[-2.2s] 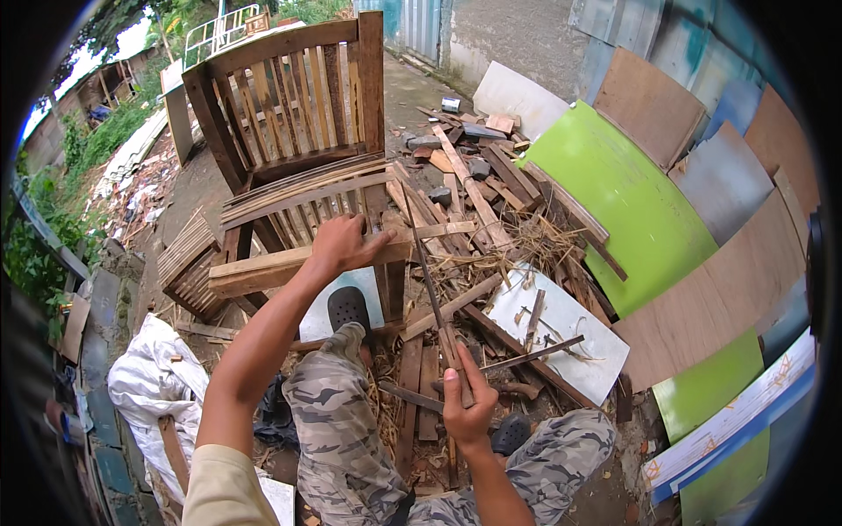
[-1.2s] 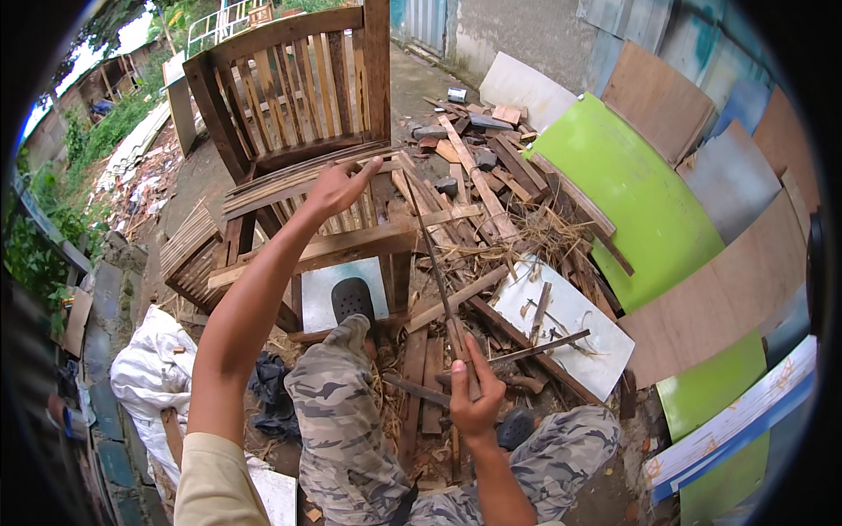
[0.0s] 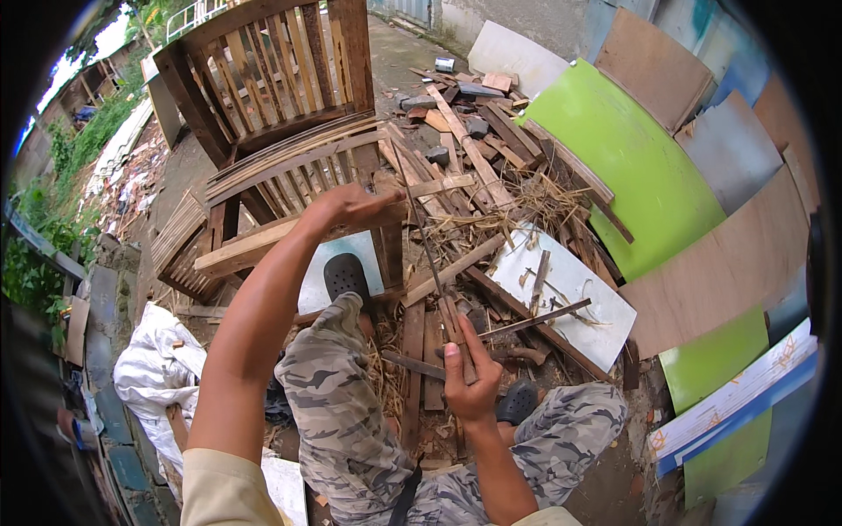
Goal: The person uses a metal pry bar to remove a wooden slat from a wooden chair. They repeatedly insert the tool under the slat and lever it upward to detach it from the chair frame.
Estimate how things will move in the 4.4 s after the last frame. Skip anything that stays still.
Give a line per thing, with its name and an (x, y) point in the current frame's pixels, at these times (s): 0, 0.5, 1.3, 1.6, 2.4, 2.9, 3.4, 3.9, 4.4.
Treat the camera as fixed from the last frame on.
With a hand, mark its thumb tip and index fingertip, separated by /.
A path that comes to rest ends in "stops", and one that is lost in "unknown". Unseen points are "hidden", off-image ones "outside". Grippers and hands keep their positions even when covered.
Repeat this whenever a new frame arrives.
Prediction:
hand saw with wooden handle: (435, 279) (443, 282) (442, 287) (443, 284) (446, 306) (444, 258) (452, 282) (446, 278) (442, 294)
left hand: (404, 194)/(361, 216) (395, 187)/(357, 213) (387, 180)/(356, 175) (403, 183)/(348, 189) (406, 190)/(355, 214) (403, 179)/(360, 209) (404, 179)/(360, 195) (391, 177)/(362, 182) (396, 189)/(358, 193)
right hand: (451, 348)/(462, 318) (461, 344)/(473, 311) (458, 354)/(469, 325) (459, 351)/(470, 321) (464, 375)/(477, 340) (467, 312)/(479, 280) (477, 352)/(485, 322) (468, 349)/(478, 318) (460, 365)/(472, 333)

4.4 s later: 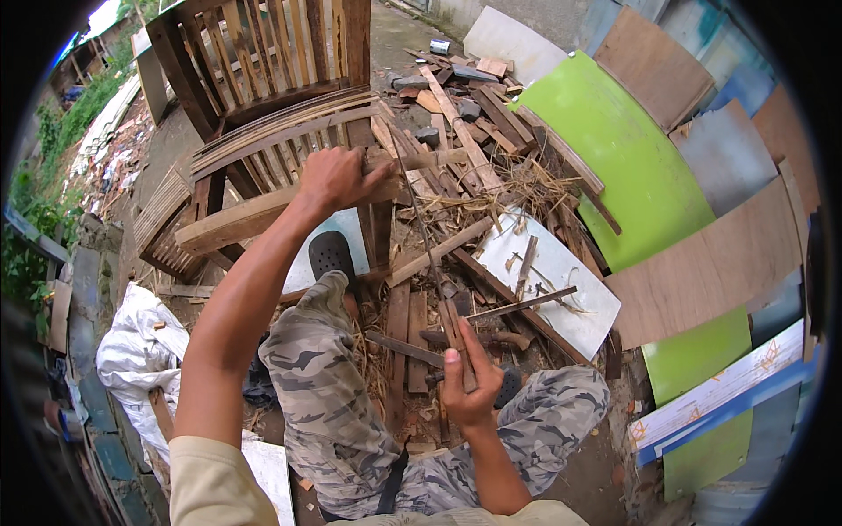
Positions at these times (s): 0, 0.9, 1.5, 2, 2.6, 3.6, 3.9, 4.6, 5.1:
hand saw with wooden handle: (434, 274) (429, 260) (433, 240) (436, 268) (427, 225) (456, 280) (482, 270) (485, 324) (463, 339)
light wooden slat: (321, 187) (324, 184) (327, 182) (322, 190) (322, 186) (321, 189) (318, 188) (324, 186) (370, 202)
left hand: (390, 166)/(349, 169) (387, 158)/(328, 139) (391, 157)/(335, 147) (394, 160)/(333, 146) (393, 153)/(338, 149) (384, 150)/(340, 151) (379, 150)/(340, 141) (378, 178)/(374, 162) (427, 198)/(416, 189)
right hand: (451, 347)/(464, 315) (439, 320)/(450, 286) (444, 302)/(457, 271) (454, 334)/(463, 301) (444, 282)/(454, 251) (491, 367)/(501, 331) (508, 343)/(516, 320) (484, 355)/(493, 348) (443, 395)/(460, 366)

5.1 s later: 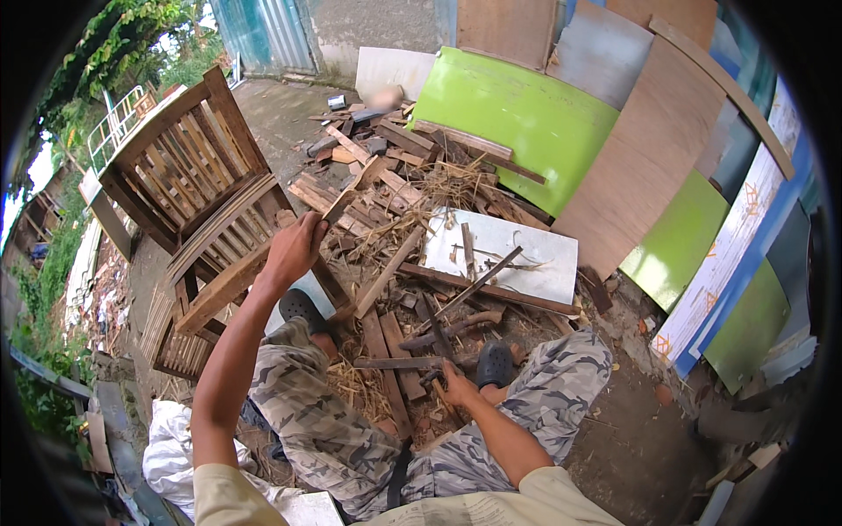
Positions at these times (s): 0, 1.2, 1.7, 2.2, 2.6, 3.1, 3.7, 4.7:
hand saw with wooden handle: (438, 335) (454, 312) (504, 291) (451, 298) (438, 265) (350, 258) (345, 273) (345, 269)
light wooden slat: (287, 247) (389, 273) (371, 221) (263, 235) (263, 245) stops
left hand: (324, 227)/(317, 224) (437, 246)/(423, 267) (397, 193)/(392, 206) (315, 199)/(306, 192) (287, 206)/(265, 217) (306, 206)/(292, 239) (298, 211)/(258, 217) (304, 211)/(290, 231)
right hand: (441, 391)/(448, 360) (463, 333)/(472, 326) (517, 328)/(523, 318) (475, 330)/(478, 320) (458, 319)/(466, 301) (382, 308)/(389, 282) (374, 327)/(380, 298) (367, 310)/(373, 276)

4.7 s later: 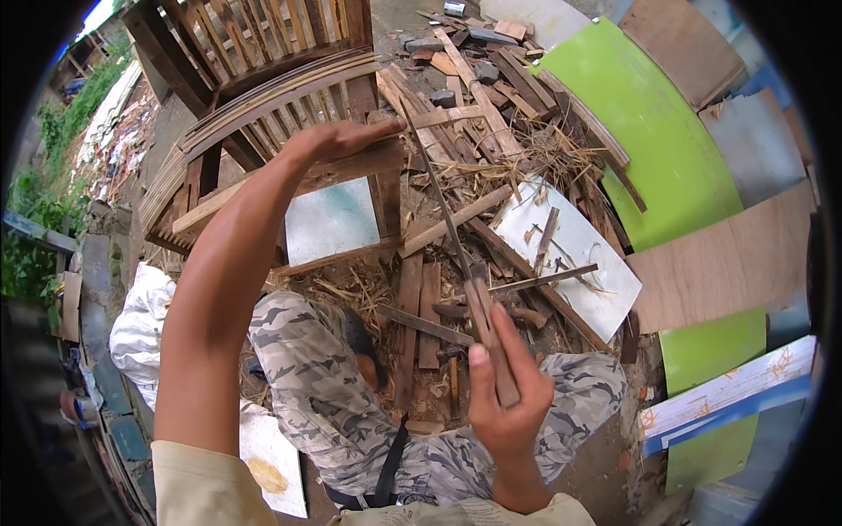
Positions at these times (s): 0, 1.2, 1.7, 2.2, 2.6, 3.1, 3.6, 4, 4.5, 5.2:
hand saw with wooden handle: (462, 260) (445, 233) (455, 251) (441, 201) (440, 222) (462, 283) (458, 256) (468, 288) (453, 278) (492, 326)
right hand: (473, 335)/(500, 292) (460, 308)/(477, 273) (475, 332)/(490, 298) (464, 295)/(480, 261) (465, 298)/(482, 262) (477, 363)/(493, 330) (479, 343)/(496, 310) (481, 378)/(496, 346) (471, 373)/(486, 341) (499, 362)/(509, 341)

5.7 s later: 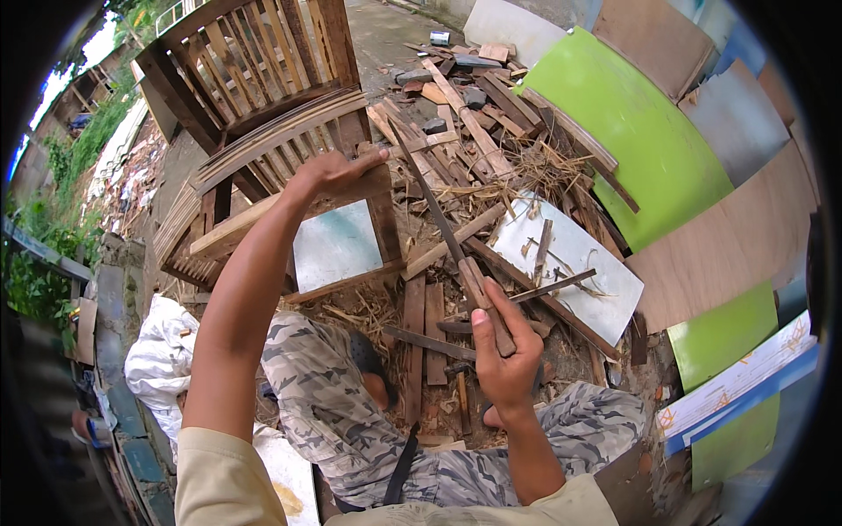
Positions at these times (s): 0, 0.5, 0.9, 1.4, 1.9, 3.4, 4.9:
hand saw with wooden handle: (450, 241) (435, 246) (422, 216) (417, 198) (425, 231) (443, 246) (490, 328)
left hand: (389, 157)/(343, 182) (389, 163)/(337, 191) (394, 154)/(358, 177) (395, 156)/(362, 180) (392, 156)/(357, 181) (382, 154)/(353, 172) (389, 154)/(350, 176)
right hand: (481, 317)/(492, 285) (465, 355)/(485, 293) (457, 294)/(473, 245) (459, 274)/(465, 226) (460, 293)/(465, 235) (470, 322)/(478, 262) (511, 410)/(521, 367)

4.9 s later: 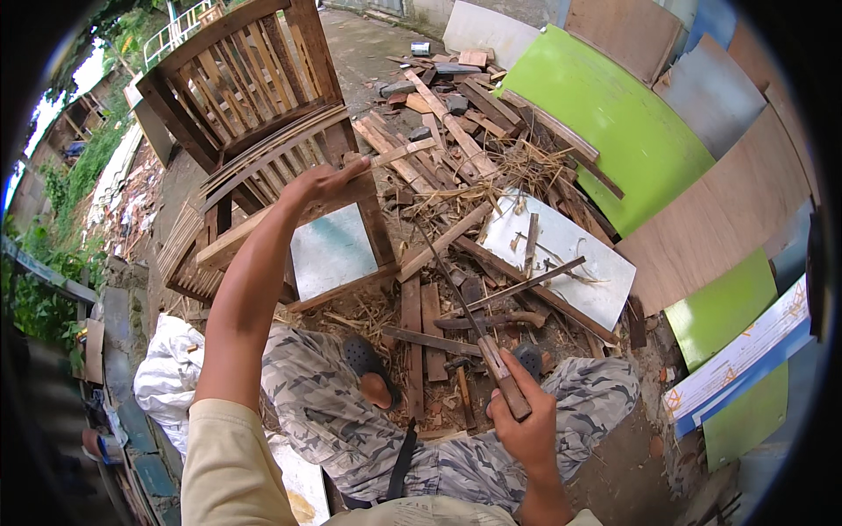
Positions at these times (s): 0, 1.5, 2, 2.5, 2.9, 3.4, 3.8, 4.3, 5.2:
hand saw with wooden handle: (467, 312) hidden hidden hidden (477, 332) stops
light wooden slat: (313, 192) (369, 324) (363, 317) (332, 334) (347, 303) (387, 313) (424, 308) (421, 285) (444, 357)
thin dark-edged wooden slat: (524, 285) (524, 285) (524, 285) (524, 285) (524, 285) (524, 285) (514, 282) (514, 290) (573, 354)
short wooden offcut: hidden hidden hidden (465, 322) (581, 280) (613, 281) stops
left hand: (368, 163)/(336, 187) (436, 322)/(425, 315) (445, 323)/(424, 322) (435, 308)/(412, 311) (429, 313)/(393, 317) (442, 323)/(428, 316) (440, 310)/(439, 296) (437, 288)/(426, 273) (464, 270)/(464, 278)
right hand: (497, 392)/(504, 349) (472, 320)/(482, 300) (462, 327)/(478, 331) (457, 318)/(472, 328) (566, 294)/(573, 283) (492, 339)/(498, 328) (511, 316)/(510, 298) (515, 299)/(516, 297) (558, 319)/(547, 319)

